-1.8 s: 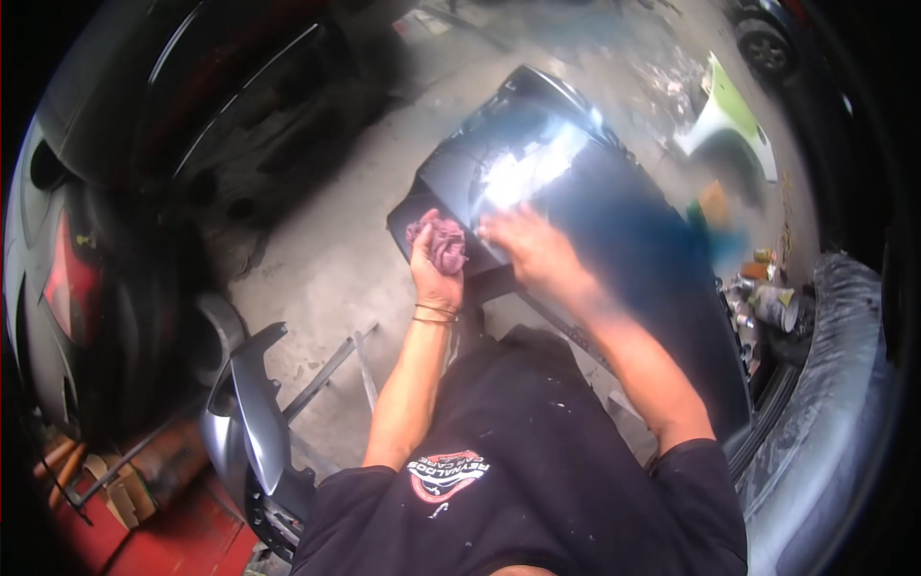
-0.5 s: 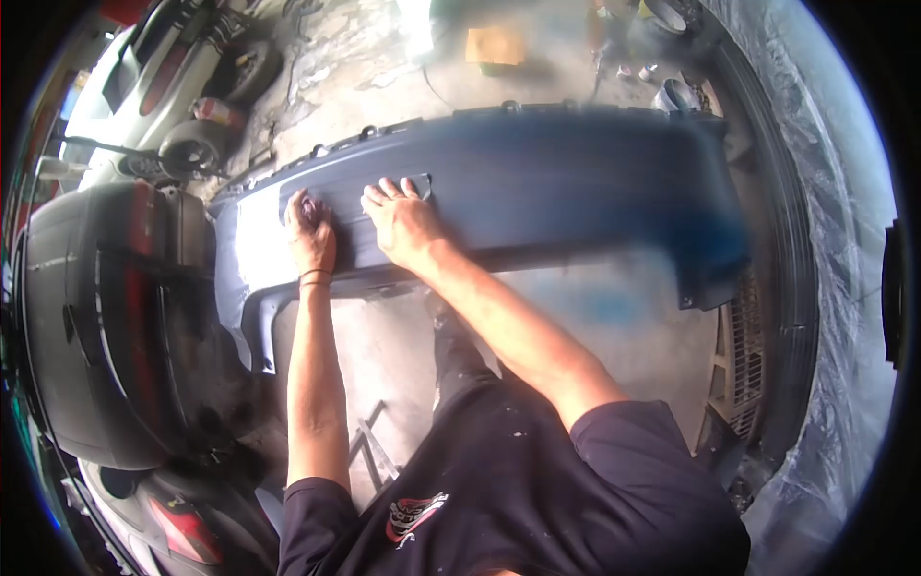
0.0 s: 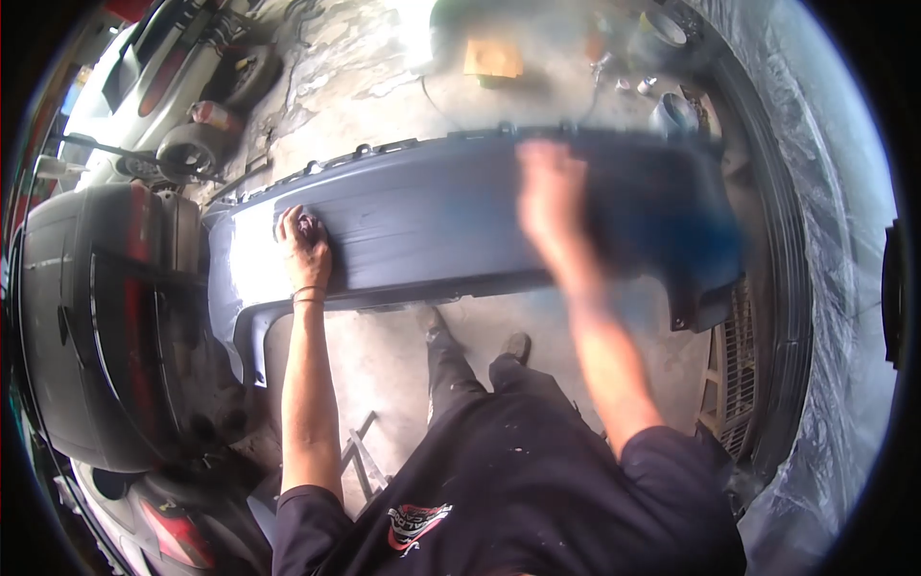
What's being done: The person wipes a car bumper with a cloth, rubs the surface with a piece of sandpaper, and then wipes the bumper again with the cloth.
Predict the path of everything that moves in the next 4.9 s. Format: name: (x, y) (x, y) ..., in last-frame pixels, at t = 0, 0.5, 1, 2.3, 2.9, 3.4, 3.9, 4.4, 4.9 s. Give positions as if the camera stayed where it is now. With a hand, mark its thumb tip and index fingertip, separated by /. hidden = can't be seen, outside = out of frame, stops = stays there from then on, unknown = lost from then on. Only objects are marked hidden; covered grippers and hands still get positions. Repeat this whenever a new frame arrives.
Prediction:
pink cloth: (307, 226) (305, 222) (301, 223) hidden (625, 222) (625, 219) (620, 227) (613, 263) (570, 380)
gray piece of sandpaper: (547, 147) (676, 146) (691, 140) (778, 311) hidden hidden (713, 241) (690, 279) (656, 324)
left hand: (318, 226)/(302, 207) (317, 223)/(302, 205) (313, 220)/(298, 205) (737, 228)/(736, 219) (632, 224)/(621, 209) (632, 221)/(619, 205) (631, 221)/(615, 207) (635, 260)/(619, 243) (574, 378)/(570, 364)
right hand: (544, 166)/(536, 154) (656, 149)/(647, 135) (687, 151)/(677, 140) (791, 305)/(781, 298) (749, 239)/(747, 223) (728, 224)/(721, 208) (706, 263)/(693, 254) (664, 256)/(646, 247) (656, 314)/(640, 301)

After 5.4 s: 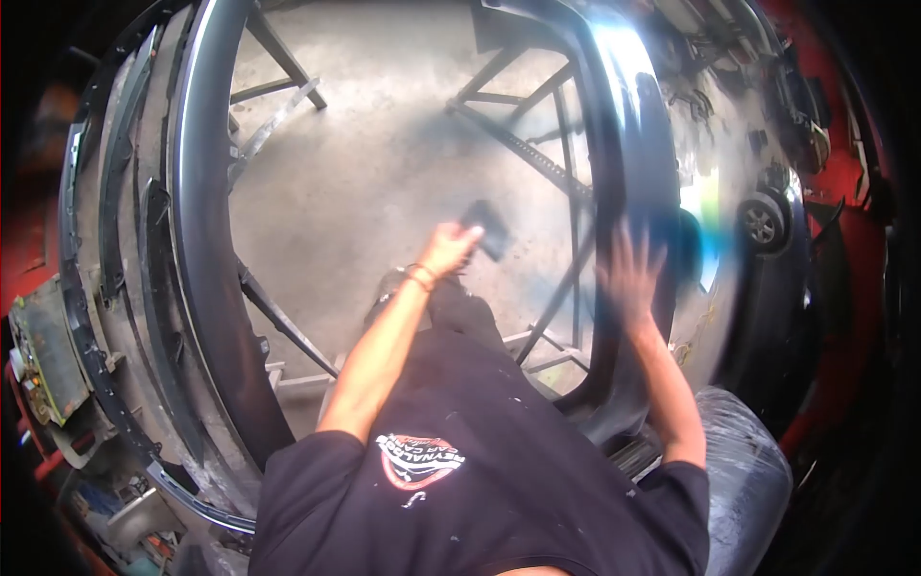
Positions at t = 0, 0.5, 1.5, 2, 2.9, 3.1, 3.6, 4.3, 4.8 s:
pink cloth: (463, 259) (367, 356) (422, 320) (462, 403) (586, 502) (614, 477) (655, 426) (583, 440) (578, 445)
gray piece of sandpaper: (486, 230) (353, 318) (440, 289) (484, 385) (587, 503) hidden hidden hidden hidden
left hand: (479, 232)/(469, 246) (349, 320)/(353, 335) (434, 291)/(423, 304) (481, 384)/(467, 392) (587, 509)/(584, 503) (611, 483)/(614, 478) (650, 430)/(652, 425) (591, 442)/(581, 438) (580, 449)/(578, 442)
right hand: (596, 263)/(614, 225) (577, 89)/(589, 58) (591, 344)/(614, 308) (568, 441)/(592, 422) (588, 503)/(599, 494) (615, 468)/(626, 457) (608, 431)/(610, 419) (601, 450)/(610, 437) (595, 429)/(604, 417)

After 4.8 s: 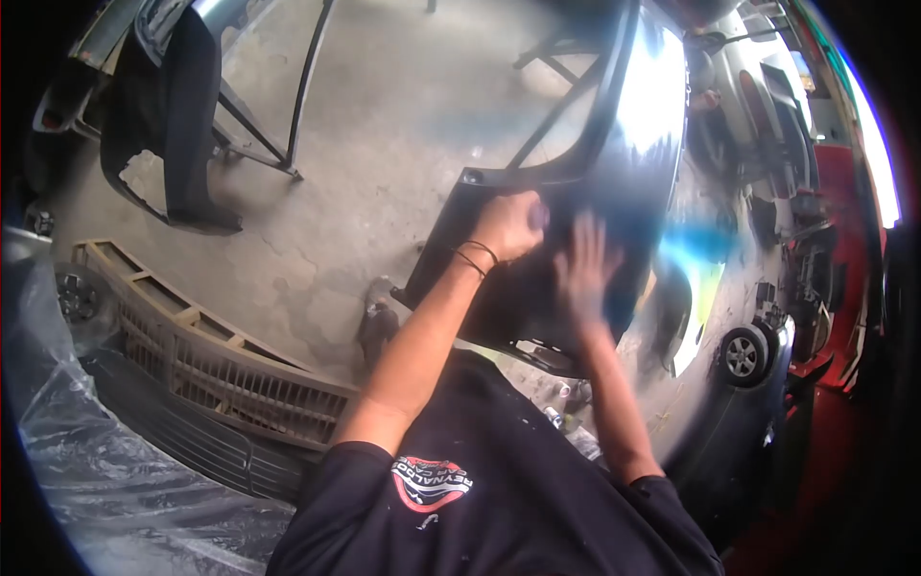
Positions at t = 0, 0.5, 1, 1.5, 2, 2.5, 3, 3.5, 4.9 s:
pink cloth: (537, 216) (526, 207) (516, 206) (537, 212) (539, 213) (538, 214) (543, 215) (513, 199) (464, 276)
left hand: (539, 224)/(538, 213) (539, 220)/(534, 210) (531, 220)/(530, 215) (549, 224)/(535, 217) (553, 221)/(536, 212) (551, 220)/(532, 211) (549, 221)/(537, 207) (528, 211)/(525, 210) (476, 261)/(476, 257)
right hand: (561, 252)/(581, 219) (530, 262)/(549, 223) (536, 272)/(559, 237) (568, 289)/(599, 264) (642, 198)/(653, 173) (644, 160)/(647, 137) (614, 134)/(612, 113) (590, 180)/(612, 153) (556, 203)/(583, 179)

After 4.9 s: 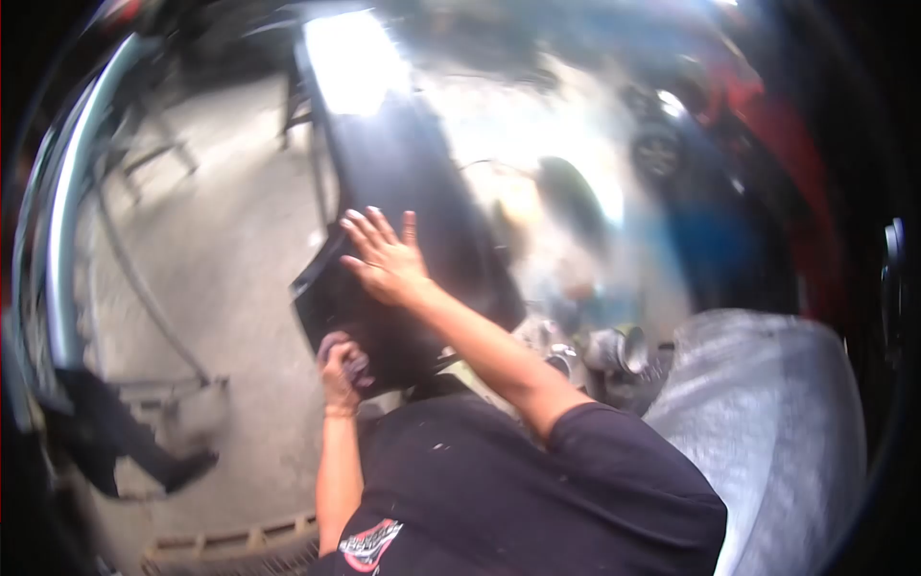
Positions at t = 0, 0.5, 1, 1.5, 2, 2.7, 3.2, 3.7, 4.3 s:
pink cloth: (350, 360) (355, 354) (365, 258) (382, 249) stops
left hand: (347, 344)/(345, 341) (358, 335)/(355, 335) (389, 263)/(362, 235) (399, 261)/(380, 211) (399, 257)/(382, 207) (395, 253)/(377, 207) (393, 257)/(376, 209) (383, 252)/(361, 208) (379, 241)/(348, 211)
right hand: (350, 257)/(353, 219) (429, 312)/(447, 278) (435, 328)/(448, 294) (440, 256)/(446, 225) (454, 279)/(454, 245) (428, 171)/(419, 144) (385, 137)/(376, 119) (341, 130)/(331, 117) (384, 133)/(383, 117)

